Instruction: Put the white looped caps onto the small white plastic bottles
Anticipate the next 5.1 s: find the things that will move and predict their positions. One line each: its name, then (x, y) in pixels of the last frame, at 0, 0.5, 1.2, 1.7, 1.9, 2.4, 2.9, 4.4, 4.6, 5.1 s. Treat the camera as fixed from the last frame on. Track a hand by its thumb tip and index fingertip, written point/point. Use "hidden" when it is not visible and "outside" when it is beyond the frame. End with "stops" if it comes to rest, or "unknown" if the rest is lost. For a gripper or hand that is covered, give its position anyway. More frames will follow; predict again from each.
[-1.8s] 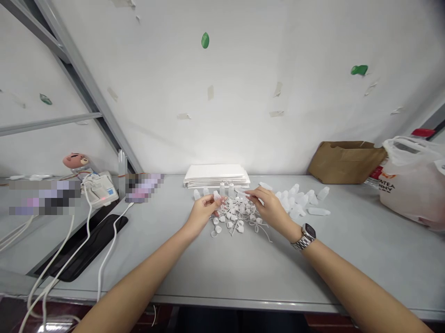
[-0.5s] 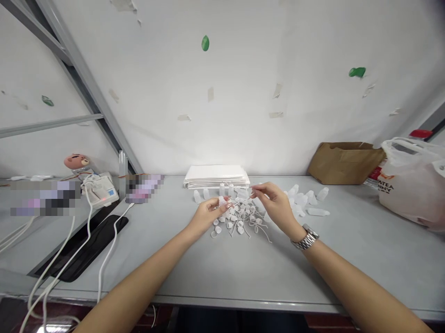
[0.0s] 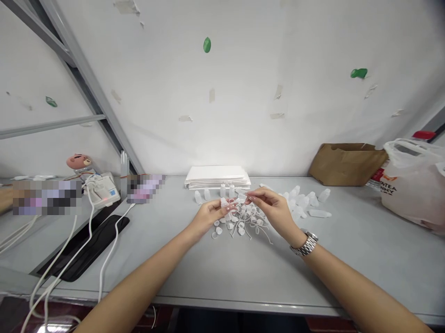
small translucent plastic bottle: (224, 203) (221, 200) (221, 210) (223, 211) (223, 210) (225, 212) (226, 211) (213, 197) (217, 201) (231, 212)
white looped cap: hidden hidden hidden hidden hidden hidden hidden (242, 206) (250, 197) (239, 210)
tiny translucent dropper tip: (247, 195) (237, 204) (241, 203) (241, 206) (239, 206) (238, 210) (234, 206) hidden hidden hidden
left hand: (231, 206)/(236, 205) (228, 202)/(233, 198) (229, 210)/(230, 201) (231, 214)/(232, 198) (231, 213)/(230, 196) (233, 216)/(234, 198) (232, 215)/(230, 195) (219, 196)/(219, 196) (222, 202)/(222, 198) (232, 215)/(236, 208)
right hand: (253, 196)/(248, 196) (241, 207)/(237, 199) (244, 202)/(241, 204) (241, 207)/(240, 214) (241, 207)/(240, 213) (241, 209)/(239, 215) (241, 205)/(237, 209) (243, 208)/(241, 206) (251, 196)/(251, 197) (242, 212)/(237, 208)

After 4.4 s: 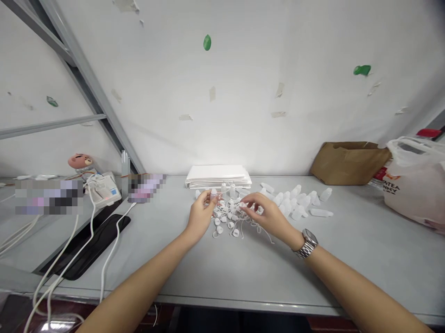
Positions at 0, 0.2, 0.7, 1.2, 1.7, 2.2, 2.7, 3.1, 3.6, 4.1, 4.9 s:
small translucent plastic bottle: (213, 196) (218, 201) (232, 212) (231, 214) (233, 215) (229, 213) (231, 213) (231, 213) (232, 213) (234, 215) (223, 205)
white looped cap: (243, 205) (251, 196) (240, 210) (239, 213) (239, 210) (238, 211) (240, 211) (239, 211) (238, 211) (238, 210) (226, 199)
left hand: (220, 195)/(220, 195) (223, 201)/(223, 197) (233, 215)/(238, 208) (233, 218)/(238, 206) (236, 220)/(239, 205) (234, 215)/(235, 201) (235, 216)/(237, 200) (234, 217)/(237, 201) (233, 215)/(235, 199) (233, 219)/(238, 203) (231, 205)/(228, 201)
right hand: (244, 208)/(243, 205) (252, 196)/(252, 196) (243, 212)/(238, 208) (245, 214)/(237, 216) (244, 210)/(242, 217) (246, 212)/(239, 212) (243, 210)/(245, 217) (245, 214)/(245, 220) (240, 206)/(245, 222) (238, 210)/(246, 224) (246, 205)/(239, 199)

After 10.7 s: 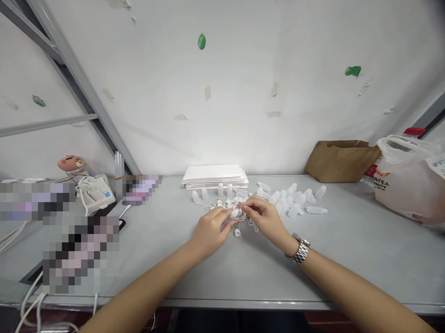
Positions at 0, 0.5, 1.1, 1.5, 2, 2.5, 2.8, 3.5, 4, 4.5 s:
small translucent plastic bottle: (229, 217) (228, 214) (231, 217) (231, 215) (215, 191) (220, 191) stops
small translucent plastic bottle: (196, 197) (196, 197) (196, 197) (196, 197) (196, 197) (195, 194) (195, 195) (186, 185) (211, 196) (213, 199)
white looped cap: (236, 213) (234, 209) (237, 213) (237, 208) (215, 184) (220, 186) stops
left hand: (235, 221)/(235, 213) (234, 217)/(237, 209) (235, 220)/(236, 212) (238, 220)/(237, 206) (200, 196)/(193, 182) (200, 195)/(199, 192) (200, 196)/(199, 194) (190, 183)/(191, 180) (217, 196)/(219, 192) (219, 197)/(219, 189)
right hand: (242, 204)/(240, 210) (245, 198)/(239, 203) (242, 204)/(247, 214) (243, 200)/(246, 208) (213, 181)/(215, 181) (216, 179)/(221, 178) (238, 206)/(237, 205) (243, 213)/(243, 219) (243, 202)/(243, 203) (242, 195)/(247, 198)

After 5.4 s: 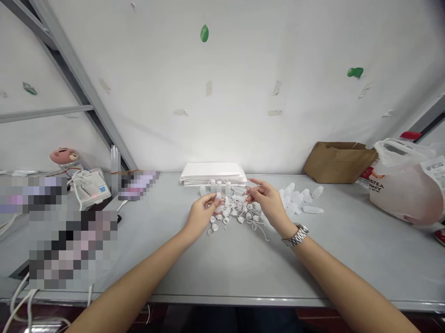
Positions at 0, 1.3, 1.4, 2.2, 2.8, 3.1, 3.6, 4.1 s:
small translucent plastic bottle: (218, 199) (226, 206) (225, 206) (225, 208) (226, 210) (229, 216) (220, 199) (216, 196)
tiny translucent dropper tip: (248, 186) (249, 186) (246, 188) (232, 203) (231, 205) hidden hidden hidden
left hand: (222, 199)/(222, 195) (233, 210)/(231, 197) (232, 210)/(229, 192) (228, 209)/(230, 202) (231, 211)/(222, 190) (236, 217)/(228, 192) (224, 199)/(222, 194) (221, 196)/(218, 192)
right hand: (249, 187)/(248, 181) (252, 184)/(249, 189) (249, 187)/(246, 192) (233, 203)/(233, 203) (230, 207)/(229, 206) (233, 213)/(228, 212) (244, 194)/(241, 196) (240, 221)/(240, 221)

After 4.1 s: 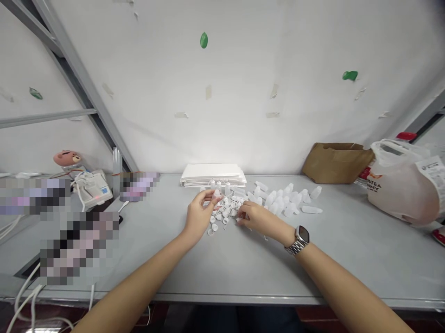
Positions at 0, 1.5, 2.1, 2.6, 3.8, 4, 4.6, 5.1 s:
small translucent plastic bottle: (216, 196) (224, 205) (227, 208) (226, 210) (228, 211) (230, 211) (220, 204) (220, 205)
white looped cap: (240, 217) (244, 195) (235, 205) (233, 207) (234, 208) (235, 207) (226, 199) (228, 201)
left hand: (220, 196)/(218, 192) (226, 209)/(231, 198) (230, 211)/(225, 192) (229, 212)/(230, 196) (230, 213)/(234, 199) (230, 213)/(235, 200) (230, 207)/(225, 197) (228, 208)/(227, 197)
right hand: (240, 221)/(240, 221) (244, 195)/(242, 193) (239, 207)/(235, 204) (237, 208)/(238, 213) (236, 207)/(237, 216) (235, 203)/(241, 216) (238, 200)/(234, 201) (244, 196)/(243, 196)

